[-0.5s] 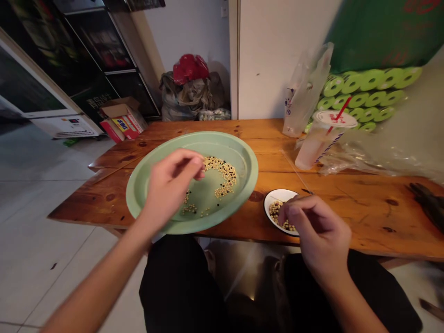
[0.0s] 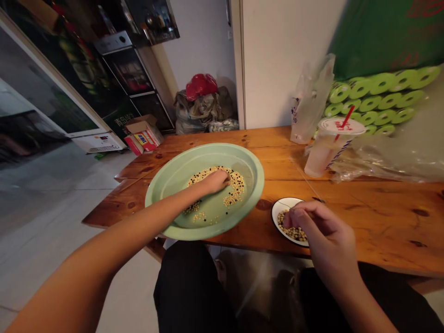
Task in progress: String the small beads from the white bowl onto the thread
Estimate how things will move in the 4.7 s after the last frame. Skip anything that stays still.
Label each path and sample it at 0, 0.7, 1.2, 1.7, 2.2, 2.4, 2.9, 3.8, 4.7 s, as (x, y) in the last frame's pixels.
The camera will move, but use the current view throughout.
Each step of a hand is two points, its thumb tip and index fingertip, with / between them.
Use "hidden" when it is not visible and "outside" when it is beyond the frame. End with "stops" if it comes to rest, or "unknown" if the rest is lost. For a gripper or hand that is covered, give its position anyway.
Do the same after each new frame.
thin clear thread: (286, 207) (286, 208) (289, 209) (304, 231) (290, 235) (289, 236) (282, 234) (272, 227) (292, 204)
pinch of small yellow beads: hidden hidden (227, 170) (283, 222) (265, 223) (264, 223) (264, 222) (270, 227) (268, 220)
right hand: (293, 208)/(292, 219) (291, 210)/(288, 222) (290, 209)/(291, 217) (310, 232)/(322, 244) (293, 241)/(301, 251) (293, 241)/(302, 253) (286, 240)/(291, 246) (271, 232)/(266, 214) (294, 200)/(291, 197)

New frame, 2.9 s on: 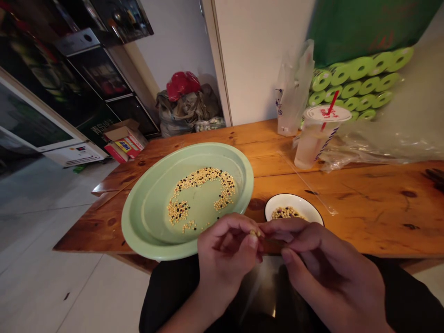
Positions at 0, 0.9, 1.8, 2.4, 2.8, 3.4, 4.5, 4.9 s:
thin clear thread: (276, 244) (264, 236) (285, 204) (286, 208) (286, 209) (279, 214) (277, 232) (275, 233)
pinch of small yellow beads: (255, 233) (263, 235) (260, 226) (275, 236) (276, 238) (265, 222) (270, 230) (272, 230)
left hand: (258, 232)/(258, 237) (260, 235)/(265, 236) (258, 228)/(262, 229) (271, 240)/(276, 242) (274, 244)/(277, 245) (271, 225)/(272, 227) (263, 235)/(275, 233) (263, 238)/(276, 233)
right hand: (282, 251)/(288, 260) (264, 242)/(257, 222) (287, 200)/(284, 196) (292, 216)/(288, 207) (293, 202)/(288, 205) (284, 209)/(276, 199) (285, 241)/(278, 217) (280, 241)/(272, 220)

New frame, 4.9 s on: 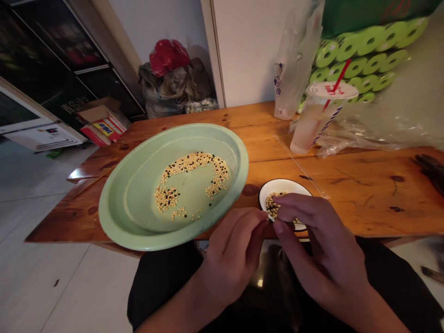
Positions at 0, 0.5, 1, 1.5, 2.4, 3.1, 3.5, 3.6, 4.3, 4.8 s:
thin clear thread: (273, 220) (270, 222) (269, 222) (266, 216) (278, 200) (276, 202) (274, 207) (273, 207) (270, 214) (277, 200)
pinch of small yellow beads: (269, 217) (266, 222) (268, 220) (265, 214) (277, 198) (273, 200) (269, 206) (269, 206) (269, 214) hidden
left hand: (259, 225)/(273, 220) (269, 229)/(270, 226) (268, 225)/(274, 221) (263, 216)/(270, 218) (274, 204)/(283, 206) (272, 203)/(278, 202) (272, 209)/(271, 203) (273, 210)/(271, 203) (262, 214)/(270, 218) (272, 202)/(278, 210)
right hand: (277, 229)/(270, 207) (275, 223)/(265, 212) (273, 225)/(263, 221) (271, 222)/(263, 219) (286, 208)/(280, 211) (283, 206)/(278, 216) (284, 209)/(274, 217) (283, 210)/(273, 218) (271, 216)/(264, 228) (284, 208)/(269, 202)

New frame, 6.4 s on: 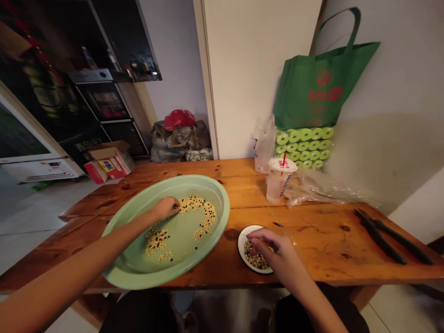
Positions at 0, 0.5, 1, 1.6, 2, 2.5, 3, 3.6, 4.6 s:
thin clear thread: (248, 238) (248, 236) (248, 233) (242, 255) (242, 262) (242, 263) (242, 262) (250, 238) (240, 252)
pinch of small yellow beads: hidden hidden hidden (234, 250) (233, 257) (237, 258) (237, 260) hidden (235, 252)
right hand: (251, 238)/(246, 246) (251, 236)/(245, 240) (249, 237)/(247, 242) (247, 255)/(256, 271) (239, 262)/(253, 275) (241, 265)/(251, 275) (243, 260)/(248, 274) (257, 243)/(251, 243) (245, 253)/(238, 259)

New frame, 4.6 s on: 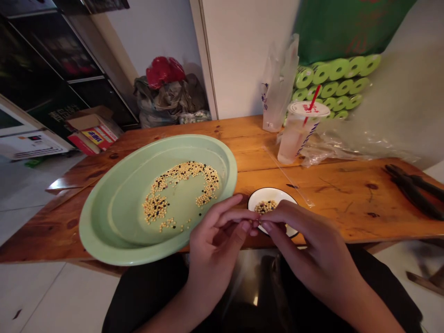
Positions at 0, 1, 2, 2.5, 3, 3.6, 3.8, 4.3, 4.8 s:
thin clear thread: (259, 222) (258, 227) (259, 229) (265, 207) (261, 209) (269, 231) (268, 230) (261, 227) (271, 199)
pinch of small yellow beads: (254, 223) (247, 224) (256, 229) (258, 218) (260, 209) (252, 232) (253, 233) (257, 227) hidden
left hand: (251, 222)/(244, 199) (246, 227)/(237, 202) (256, 233)/(258, 226) (255, 208)/(264, 210) (255, 214)/(260, 212) (254, 238)/(249, 217) (254, 239)/(249, 217) (250, 235)/(253, 214) (255, 219)/(263, 217)
right hand: (266, 222)/(257, 231) (261, 245)/(246, 223) (258, 232)/(256, 226) (266, 210)/(261, 212) (264, 211)/(259, 218) (277, 236)/(274, 240) (277, 236)/(273, 240) (263, 226)/(260, 234) (276, 211)/(269, 203)

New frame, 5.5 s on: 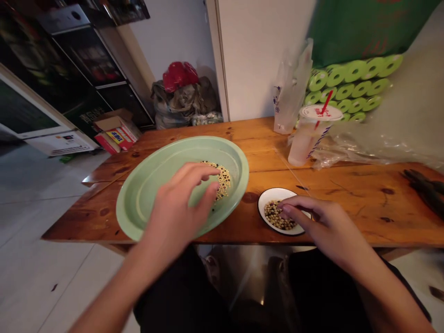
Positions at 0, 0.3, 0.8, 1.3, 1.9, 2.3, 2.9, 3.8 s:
thin clear thread: (280, 204) (276, 200) (306, 183) (300, 177) (291, 216) (288, 224) (281, 226) (268, 218)
pinch of small yellow beads: hidden hidden hidden hidden (278, 213) (275, 222) (267, 223) (264, 216)
left hand: (217, 184)/(221, 176) (217, 197)/(221, 188) (224, 191)/(225, 186) (222, 184)/(223, 180) (280, 217)/(278, 210) (275, 226)/(276, 219) (268, 231)/(274, 225) (264, 221)/(266, 214)
right hand: (281, 207)/(276, 213) (283, 205)/(274, 206) (320, 182)/(316, 178) (312, 184)/(307, 181) (301, 216)/(289, 216) (294, 230)/(287, 224) (294, 230)/(283, 226) (274, 219)/(269, 226)

